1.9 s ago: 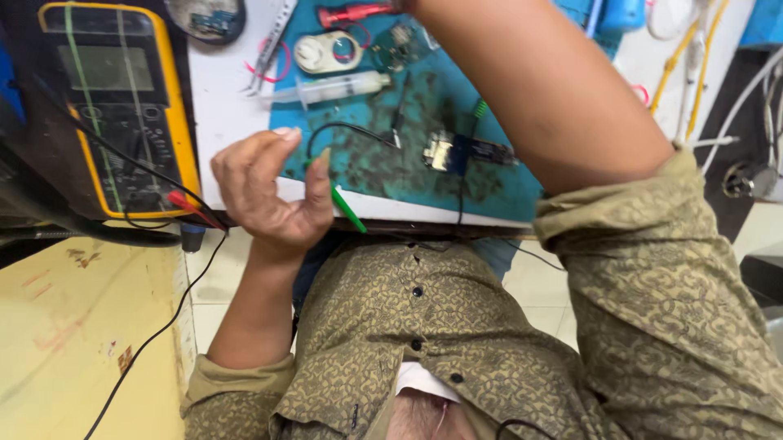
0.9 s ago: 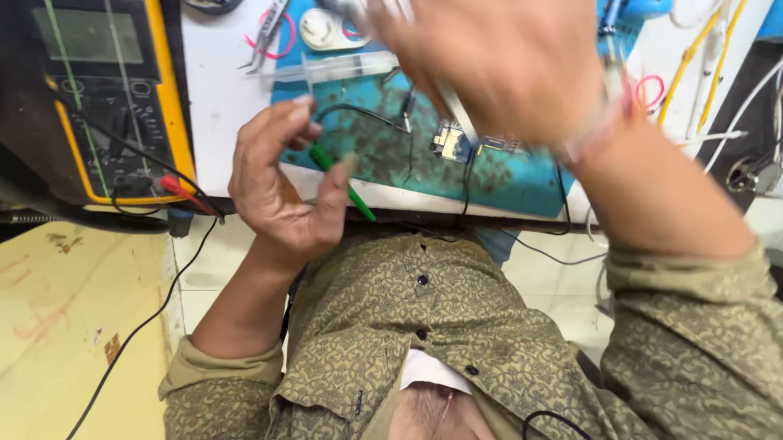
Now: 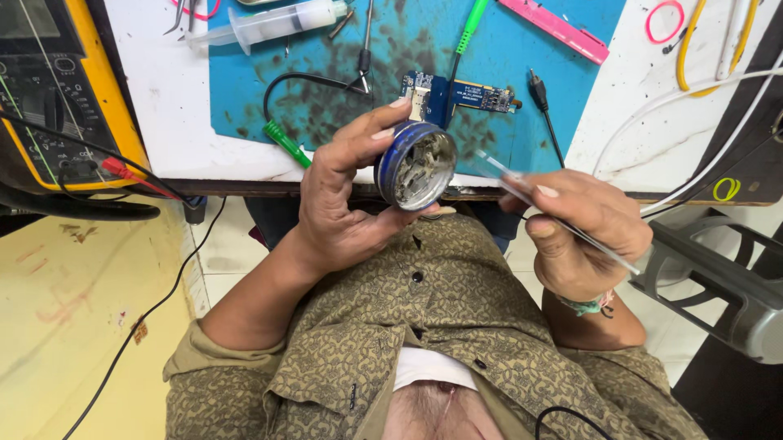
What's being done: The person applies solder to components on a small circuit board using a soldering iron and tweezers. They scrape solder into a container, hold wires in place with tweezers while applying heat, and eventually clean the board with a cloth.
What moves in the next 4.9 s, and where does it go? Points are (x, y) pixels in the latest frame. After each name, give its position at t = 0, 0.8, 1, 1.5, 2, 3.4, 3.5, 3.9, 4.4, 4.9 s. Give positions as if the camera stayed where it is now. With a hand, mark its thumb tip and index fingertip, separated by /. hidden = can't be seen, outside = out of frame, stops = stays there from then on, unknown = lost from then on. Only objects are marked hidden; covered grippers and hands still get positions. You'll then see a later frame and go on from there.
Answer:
round blue tin of small parts: (416, 166) (414, 162) (426, 176) (430, 183) (430, 179) (429, 173) (429, 174) (422, 170) (422, 172) (427, 177)
straight metal tweezers: (557, 213) (541, 192) (548, 199) (535, 220) (518, 224) (533, 225) (536, 218) (531, 220) (521, 216) (522, 196)
left hand: (433, 213)/(388, 137) (427, 230)/(391, 113) (426, 240)/(409, 122) (431, 238)/(420, 135) (430, 237)/(419, 129) (446, 218)/(417, 134) (446, 218)/(417, 136) (439, 221)/(407, 126) (438, 227)/(403, 128) (438, 232)/(408, 132)
right hand: (529, 222)/(537, 188) (510, 183)/(530, 169) (507, 191)/(529, 177) (492, 222)/(508, 206) (484, 224)/(496, 211) (495, 196)/(511, 197) (494, 198)/(510, 197) (494, 204)/(513, 199) (485, 195)/(501, 195) (487, 183)/(505, 178)

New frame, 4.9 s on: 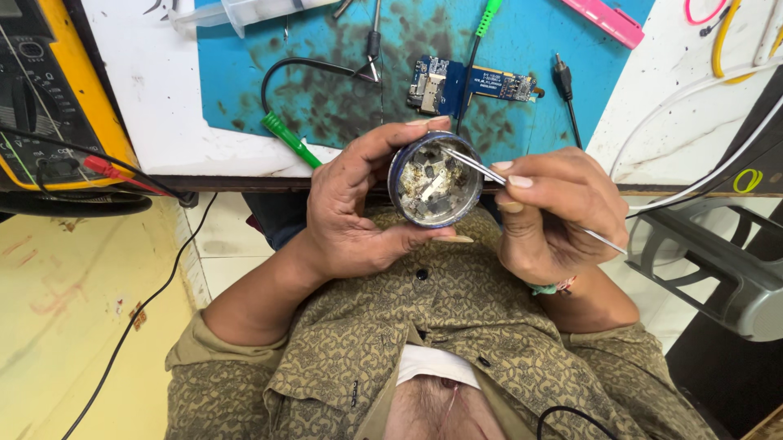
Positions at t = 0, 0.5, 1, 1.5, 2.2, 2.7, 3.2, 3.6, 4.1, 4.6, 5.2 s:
round blue tin of small parts: (434, 180) (432, 175) (431, 175) (431, 175) (419, 168) (428, 171) (438, 176) (432, 171) (439, 172) (431, 175) (422, 180)
straight metal tweezers: (536, 202) (538, 215) (556, 217) (545, 220) (503, 217) (544, 176) (544, 146) (559, 141) (555, 163) (513, 203) (534, 179)
left hand: (445, 237)/(414, 132) (447, 229)/(415, 125) (449, 231)/(413, 127) (448, 228)/(412, 135) (436, 225)/(389, 135) (450, 223)/(402, 135) (457, 228)/(416, 137) (453, 227)/(408, 124) (456, 226)/(425, 121) (445, 232)/(417, 125) (429, 243)/(415, 129)
right hand: (499, 186)/(519, 181) (507, 198)/(530, 196) (528, 204)/(554, 198) (508, 198)/(531, 196) (479, 196)/(493, 195) (535, 178)/(539, 155) (559, 144)/(539, 138) (584, 137)/(561, 134) (549, 170)/(551, 154) (502, 188)/(511, 200) (527, 193)/(539, 173)

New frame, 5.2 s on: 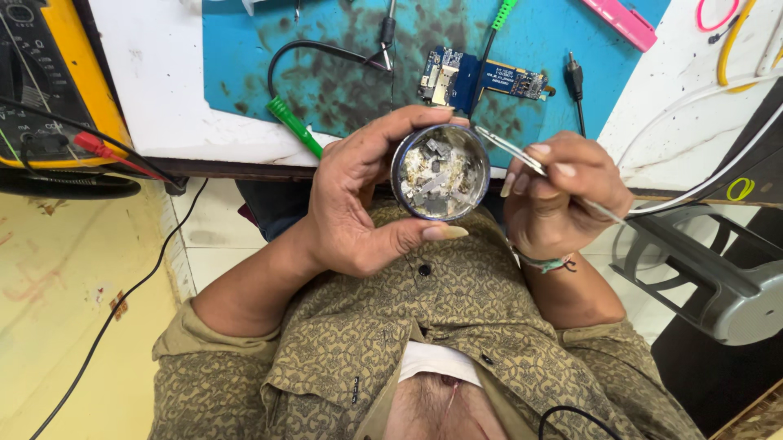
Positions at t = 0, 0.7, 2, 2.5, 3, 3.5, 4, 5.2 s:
round blue tin of small parts: (440, 171) (447, 158) (431, 146) (426, 140) (424, 135) (423, 134) (381, 115) (199, 42)
straight metal tweezers: (551, 176) (532, 213) (495, 188) (486, 182) (484, 165) (482, 153) (507, 148) (468, 113)
left hand: (444, 237)/(436, 117) (464, 211)/(429, 117) (461, 183)/(397, 117) (455, 178)/(394, 116) (451, 173)/(391, 112) (456, 171)/(386, 110) (418, 163)/(332, 75) (371, 93)/(376, 60)
right hand: (542, 190)/(556, 170) (506, 195)/(526, 189) (470, 173)/(486, 162) (453, 171)/(473, 160) (456, 168)/(469, 148) (471, 162)/(476, 140) (519, 162)/(509, 143) (458, 114)/(466, 93)

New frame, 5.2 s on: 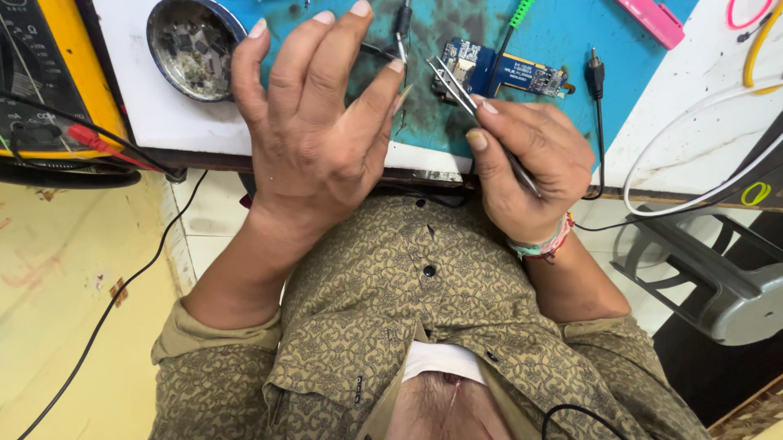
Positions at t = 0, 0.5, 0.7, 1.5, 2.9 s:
straight metal tweezers: (486, 127) (462, 117) (450, 109) (443, 112) (432, 100)
right hand: (475, 128)/(486, 107) (454, 128)/(462, 110) (449, 125)/(453, 106) (440, 141)/(435, 119) (446, 151)/(441, 108)

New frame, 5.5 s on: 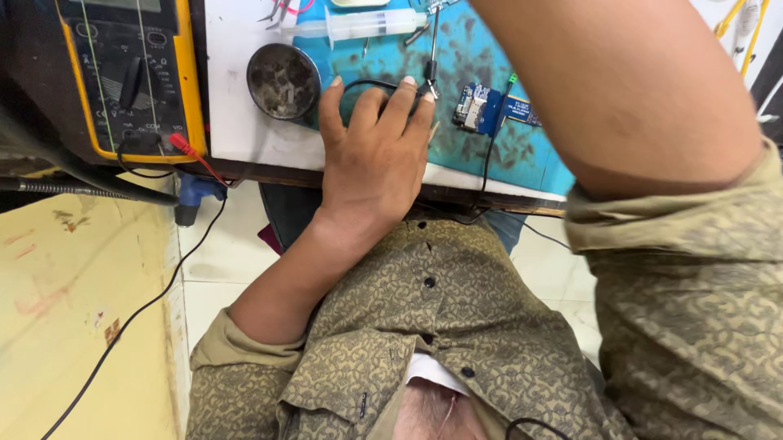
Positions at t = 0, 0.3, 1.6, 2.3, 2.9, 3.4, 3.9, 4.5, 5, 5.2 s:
left hand: (426, 129)/(428, 93) (428, 131)/(431, 93) (410, 138)/(427, 95) stops

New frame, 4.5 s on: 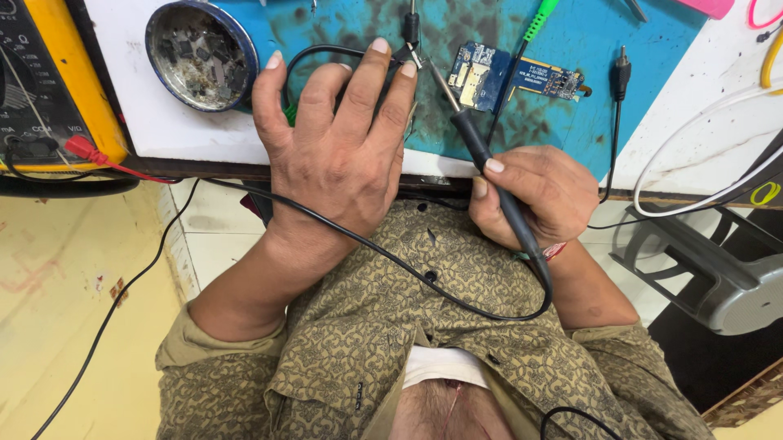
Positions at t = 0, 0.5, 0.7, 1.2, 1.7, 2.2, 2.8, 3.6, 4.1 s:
soldering iron with dark handle: (492, 172) (492, 172) (492, 169) (504, 170) (539, 144) (526, 165) (509, 167) (517, 166) (522, 165)
short black cable with green plug: (297, 55) (298, 55) (297, 53) (301, 56) (314, 41) (334, 34) (358, 26) (355, 30) (356, 33)
left hand: (381, 126)/(394, 74) (381, 126)/(396, 73) (381, 126)/(396, 72) (384, 127)/(399, 74) (382, 98)/(405, 62) (412, 95)/(431, 51) (417, 87)/(434, 46) (413, 99)/(436, 51) (414, 101)/(436, 56)
right hand: (480, 170)/(491, 166) (481, 168)/(492, 165) (481, 168)/(489, 164) (495, 171)/(511, 162) (534, 164)/(557, 142) (519, 163)/(537, 158) (501, 162)/(514, 164) (509, 161)/(524, 161) (517, 162)/(533, 161)

